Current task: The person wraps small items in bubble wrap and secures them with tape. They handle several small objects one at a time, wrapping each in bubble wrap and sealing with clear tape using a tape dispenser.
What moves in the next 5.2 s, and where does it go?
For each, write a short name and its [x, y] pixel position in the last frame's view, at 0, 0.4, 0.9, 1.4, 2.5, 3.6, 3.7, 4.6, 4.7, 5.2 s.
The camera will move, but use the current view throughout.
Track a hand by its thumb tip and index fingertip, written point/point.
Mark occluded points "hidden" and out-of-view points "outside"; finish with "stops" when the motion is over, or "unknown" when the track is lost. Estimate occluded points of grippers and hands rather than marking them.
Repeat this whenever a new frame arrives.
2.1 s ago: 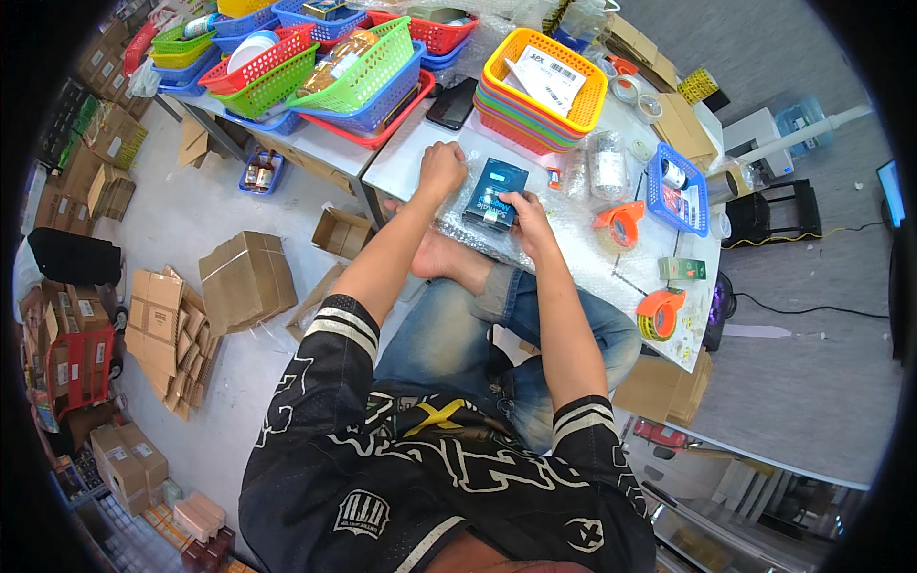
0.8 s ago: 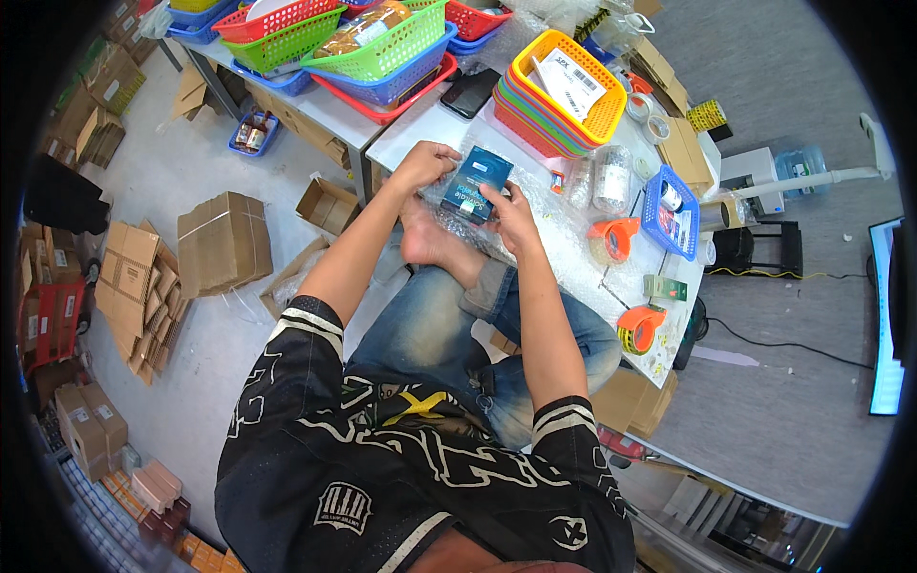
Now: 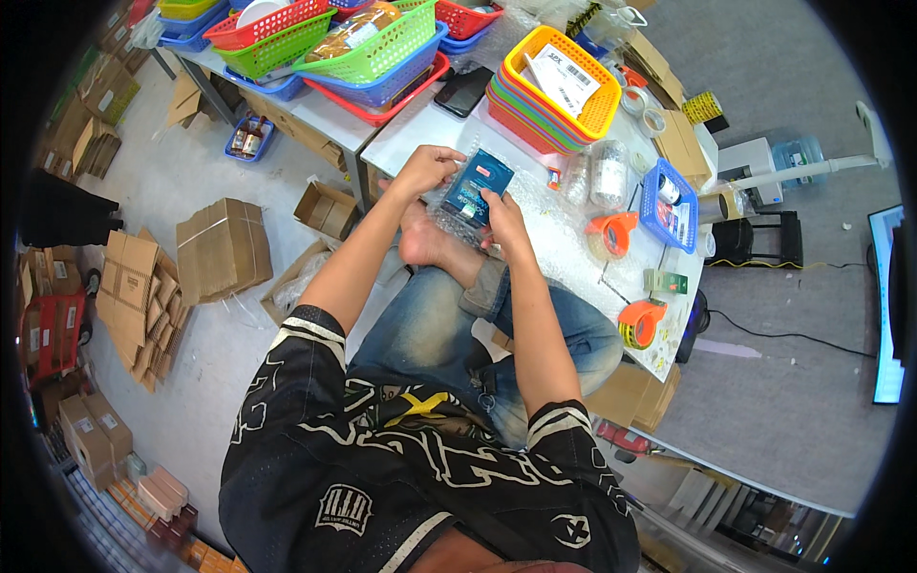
teal product box: [477, 188] [474, 187] [481, 189] [482, 192] [514, 210] [485, 188] [486, 187] [505, 197] [501, 191] [506, 207]
bubble wrap sheet: [521, 226] [523, 225] [528, 227] [528, 229] [538, 226] [508, 208] [503, 203] [511, 205] [507, 201] [515, 213]
left hand: [457, 167]/[465, 162] [456, 168]/[464, 161] [462, 168]/[471, 161] [462, 169]/[475, 161] [520, 214]/[513, 165] [483, 187]/[477, 160] [483, 187]/[476, 160] [485, 191]/[484, 174] [485, 191]/[482, 170] [501, 206]/[494, 188]
right hand: [484, 190]/[482, 194] [487, 183]/[496, 184] [492, 187]/[498, 184] [494, 193]/[494, 188] [527, 205]/[527, 204] [506, 200]/[507, 202] [506, 202]/[512, 204] [524, 207]/[532, 210] [514, 205]/[521, 205] [529, 204]/[508, 210]

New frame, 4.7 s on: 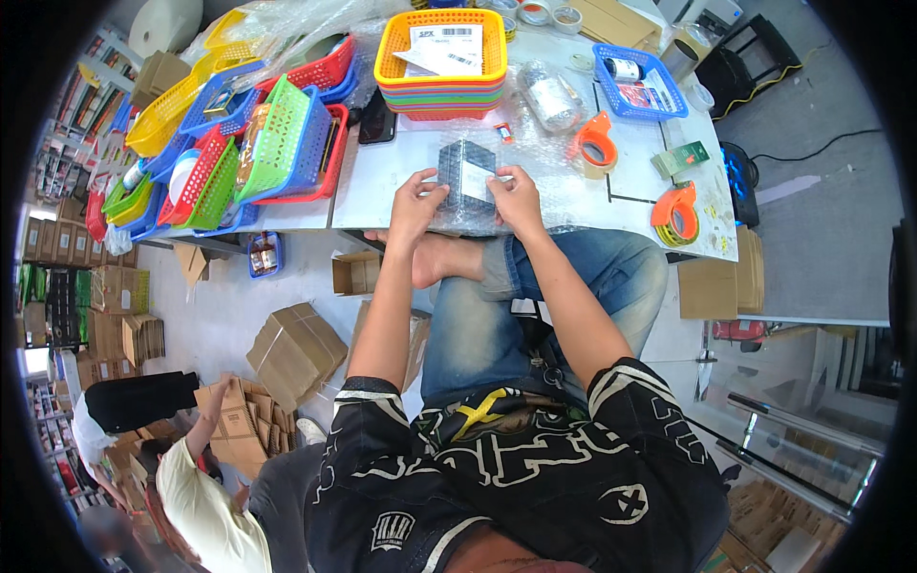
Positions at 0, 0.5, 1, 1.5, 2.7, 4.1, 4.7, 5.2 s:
teal product box: [467, 178] [480, 188] [489, 184] [471, 198] [468, 198] [497, 179] [485, 180] [485, 180]
bubble wrap sheet: [479, 182] [492, 189] [493, 185] [470, 195] [466, 194] [500, 186] [485, 187] [485, 186]
left hand: [450, 188]/[440, 170] [470, 192]/[460, 179] [468, 202]/[454, 184] [461, 211]/[439, 192] [460, 211]/[442, 201] [475, 202]/[459, 157] [450, 178]/[451, 173] [462, 185]/[450, 173]
right hand: [487, 182]/[496, 177] [498, 172]/[487, 189] [514, 173]/[517, 173] [497, 185]/[494, 192] [490, 168]/[487, 173] [537, 175]/[540, 181] [524, 170]/[524, 180] [526, 173]/[523, 182]

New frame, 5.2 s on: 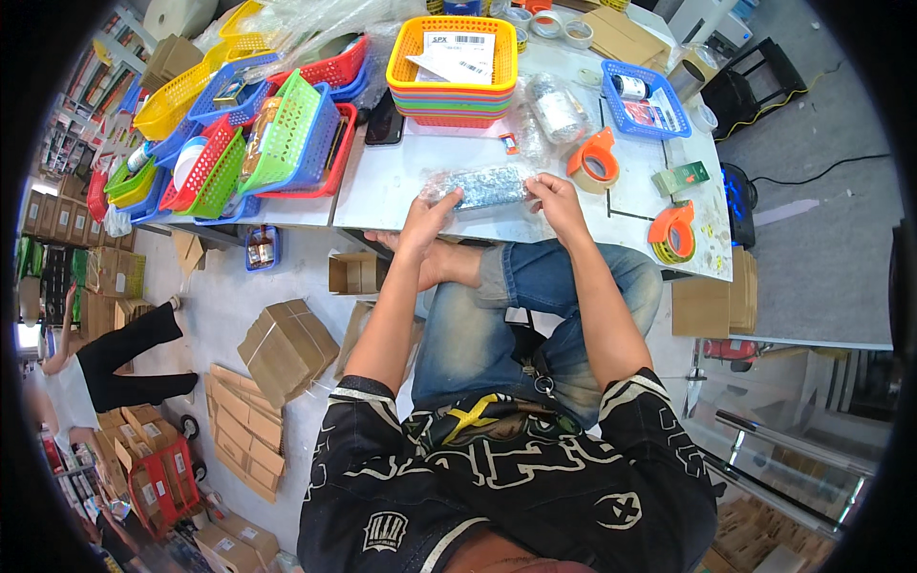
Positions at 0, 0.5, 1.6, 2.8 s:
left hand: [462, 191]/[450, 179] [439, 180]/[442, 179] [472, 217]/[481, 163] [479, 220]/[484, 190]
right hand: [525, 182]/[522, 191] [522, 176]/[529, 186] [553, 190]/[561, 179] [573, 176]/[584, 172]

